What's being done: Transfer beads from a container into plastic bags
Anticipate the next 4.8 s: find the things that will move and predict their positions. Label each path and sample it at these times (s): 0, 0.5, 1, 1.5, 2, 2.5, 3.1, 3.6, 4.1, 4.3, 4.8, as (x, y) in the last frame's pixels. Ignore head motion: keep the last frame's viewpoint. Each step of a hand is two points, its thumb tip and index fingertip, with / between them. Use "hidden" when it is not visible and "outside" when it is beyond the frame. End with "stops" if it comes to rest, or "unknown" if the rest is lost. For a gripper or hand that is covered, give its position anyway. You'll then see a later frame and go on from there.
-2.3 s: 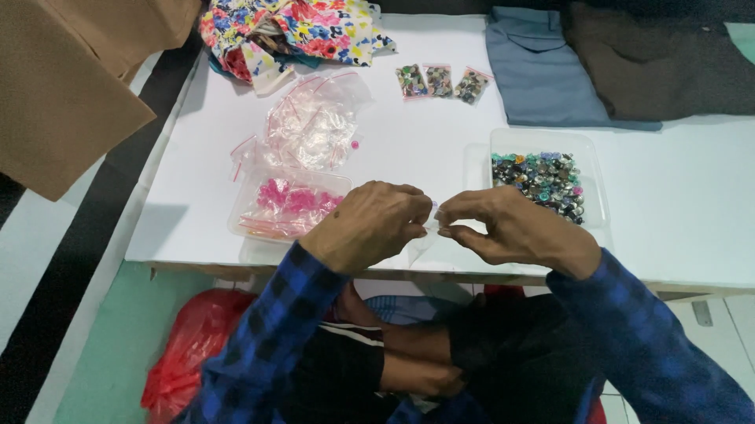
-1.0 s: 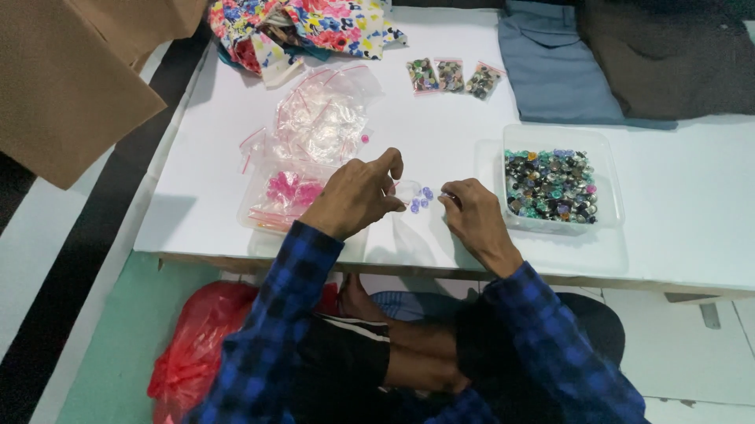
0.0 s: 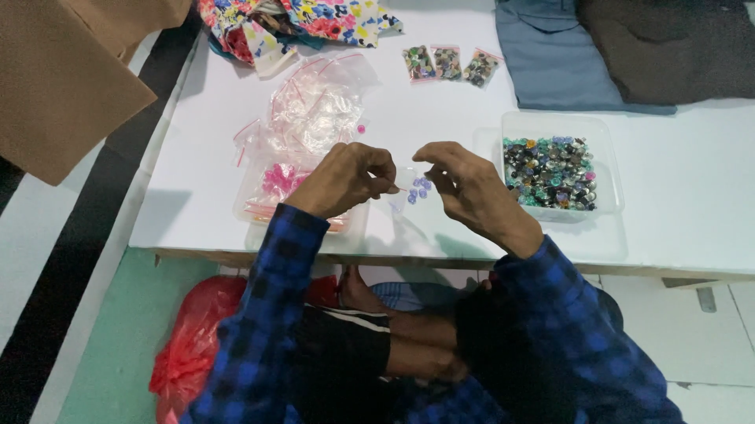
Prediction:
small clear zip bag: (402, 191) (390, 191) (391, 189) (397, 193) (382, 186) (385, 187) (384, 192) (384, 183) (387, 191) (386, 190) (396, 194)
purple bead: hidden hidden hidden hidden hidden (421, 184) (392, 161) hidden hidden hidden hidden
purple bead: hidden hidden hidden hidden hidden (410, 201) (410, 201) (413, 198) (396, 166) hidden hidden
left hand: (390, 190)/(393, 189) (383, 188)/(388, 180) (387, 187)/(388, 177) (393, 189)/(393, 180) (375, 181)/(378, 174) (377, 180)/(381, 175) (383, 181)/(383, 174) (376, 179)/(379, 173) (380, 180)/(384, 174) (378, 182)/(383, 175) (397, 180)/(389, 176)
right hand: (433, 174)/(417, 160) (430, 183)/(426, 178) (441, 180)/(436, 171) (408, 171)/(397, 155) (424, 181)/(414, 170) (422, 186)/(416, 181) (396, 172)/(390, 157) (423, 208)/(409, 196) (401, 168)/(392, 159) (397, 170)/(386, 157) (402, 182)/(407, 140)

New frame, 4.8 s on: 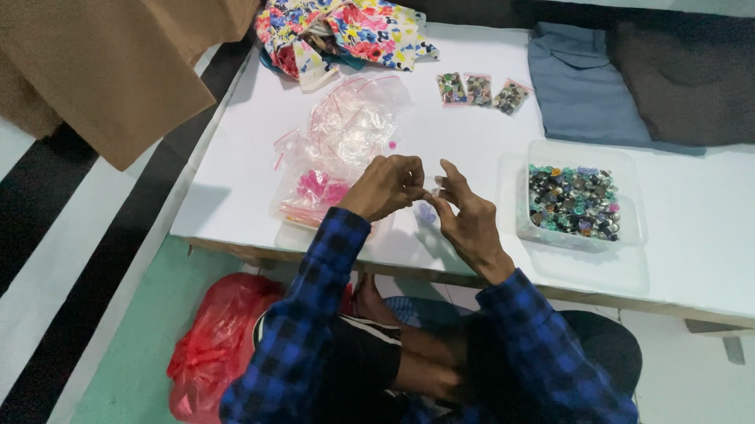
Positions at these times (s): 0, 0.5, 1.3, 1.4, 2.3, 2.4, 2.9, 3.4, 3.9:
small clear zip bag: (426, 208) (430, 207) (426, 199) (418, 195) (347, 171) (340, 174) (305, 183) (297, 191) (305, 194)
left hand: (428, 195)/(421, 191) (429, 195)/(430, 182) (419, 187)/(419, 187) (411, 188)/(407, 187) (335, 177)/(328, 181) (326, 175)/(320, 177) (308, 202)/(280, 187) (319, 206)/(304, 205) (327, 213)/(317, 221)
right hand: (433, 198)/(442, 158) (441, 195)/(440, 168) (431, 213)/(435, 201) (433, 207)/(437, 195) (378, 174)/(379, 163) (370, 180)/(375, 162) (332, 169)/(326, 160) (328, 177)/(314, 164) (328, 218)/(306, 191)

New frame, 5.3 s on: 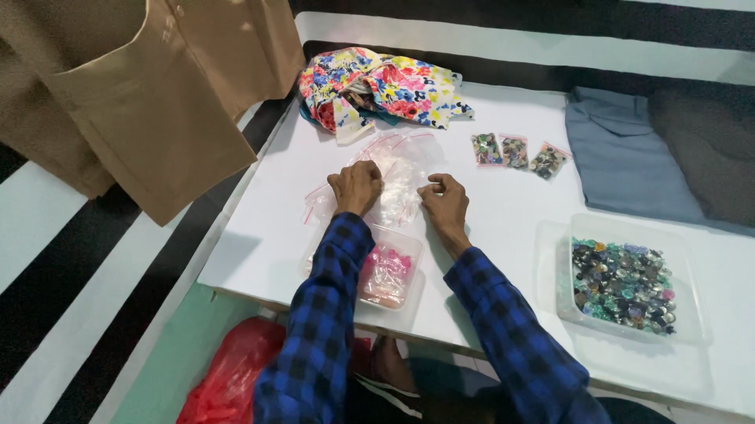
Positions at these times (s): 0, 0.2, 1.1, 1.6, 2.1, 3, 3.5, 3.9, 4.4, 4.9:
small clear zip bag: hidden (402, 175) (480, 191) (481, 205) (482, 216) (497, 249) (504, 266) (518, 255) (510, 256) (503, 255)
left hand: (376, 183)/(378, 178) (377, 176)/(380, 171) (467, 194)/(461, 191) (487, 206)/(482, 208) (469, 216)/(470, 220) (485, 260)/(498, 250) (496, 263)/(490, 262) (511, 254)/(510, 252) (506, 252)/(510, 245) (495, 252)/(499, 249)
right hand: (422, 190)/(431, 180) (426, 182)/(427, 178) (514, 180)/(503, 174) (485, 217)/(494, 189) (496, 234)/(481, 223) (509, 256)/(502, 249) (515, 272)/(501, 262) (541, 258)/(526, 253) (602, 270)/(584, 266) (567, 264)/(557, 262)

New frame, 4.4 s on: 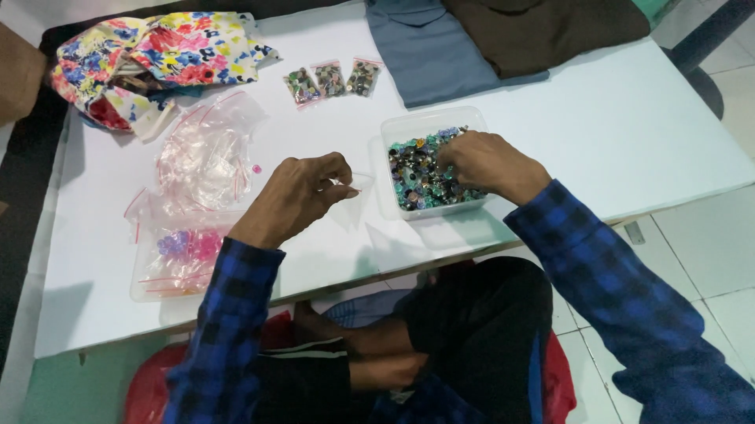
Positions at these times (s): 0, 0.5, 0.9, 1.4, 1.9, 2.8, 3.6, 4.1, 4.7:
left hand: (349, 195)/(350, 186) (341, 199)/(343, 195) (337, 198)/(339, 194) (334, 201)/(335, 200) (329, 200)/(333, 195) (330, 202)/(336, 191) (333, 204)/(337, 196) (335, 204)/(339, 187) (330, 204)/(333, 187)
right hand: (458, 170)/(443, 171) (429, 176)/(422, 177) (422, 185)/(407, 182) (414, 176)/(400, 171) (428, 162)/(419, 157) (417, 167)/(405, 164) (403, 178)/(398, 178) (415, 164)/(408, 164) (411, 167)/(406, 156)

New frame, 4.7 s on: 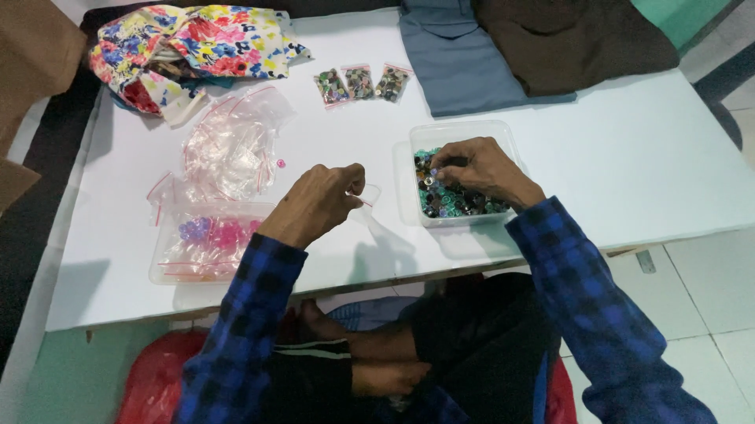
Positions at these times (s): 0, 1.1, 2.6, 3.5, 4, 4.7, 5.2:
small clear zip bag: (366, 204) (366, 206) (373, 206) hidden hidden (321, 202) (321, 202)
purple bead: (434, 173) (433, 164) (378, 193) (368, 197) hidden hidden (352, 214)
left hand: (355, 205)/(360, 188) (356, 205)/(360, 196) (369, 202)/(369, 204) (334, 178)/(336, 191) (345, 210)/(351, 198) (435, 165)/(442, 159) (433, 166)/(441, 151)
right hand: (437, 176)/(432, 165) (437, 167)/(430, 161) (386, 195)/(385, 188) (376, 201)/(370, 197) (371, 211)/(363, 208) (459, 166)/(448, 159) (462, 153)/(458, 148)

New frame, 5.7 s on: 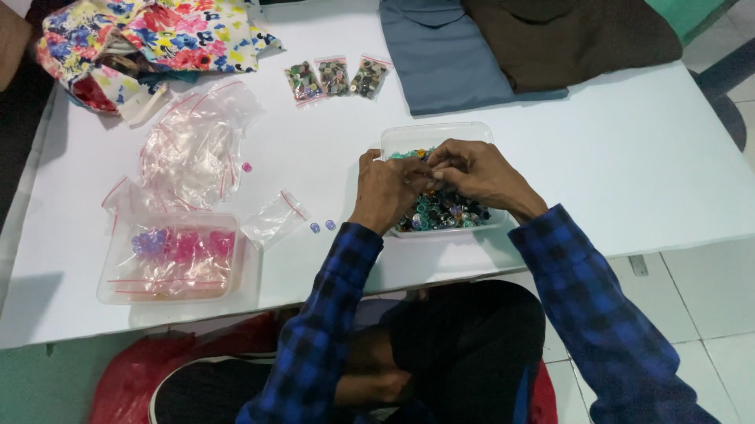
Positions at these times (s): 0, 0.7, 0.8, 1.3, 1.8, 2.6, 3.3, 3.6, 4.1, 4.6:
left hand: (429, 181)/(428, 172) (434, 175)/(431, 168) (435, 173)/(432, 163) (423, 171)/(424, 163) (419, 167)/(421, 158) (413, 170)/(417, 154) (412, 163)/(419, 155) (413, 161)/(421, 150) (416, 165)/(423, 154) (420, 159)/(425, 153)
right hand: (437, 174)/(427, 162) (473, 186)/(462, 190) (460, 179)/(454, 189) (473, 181)/(467, 179) (436, 185)/(438, 176) (422, 172)/(415, 156) (451, 171)/(443, 161) (425, 176)/(428, 166) (438, 165)/(431, 158) (432, 161)/(423, 158)

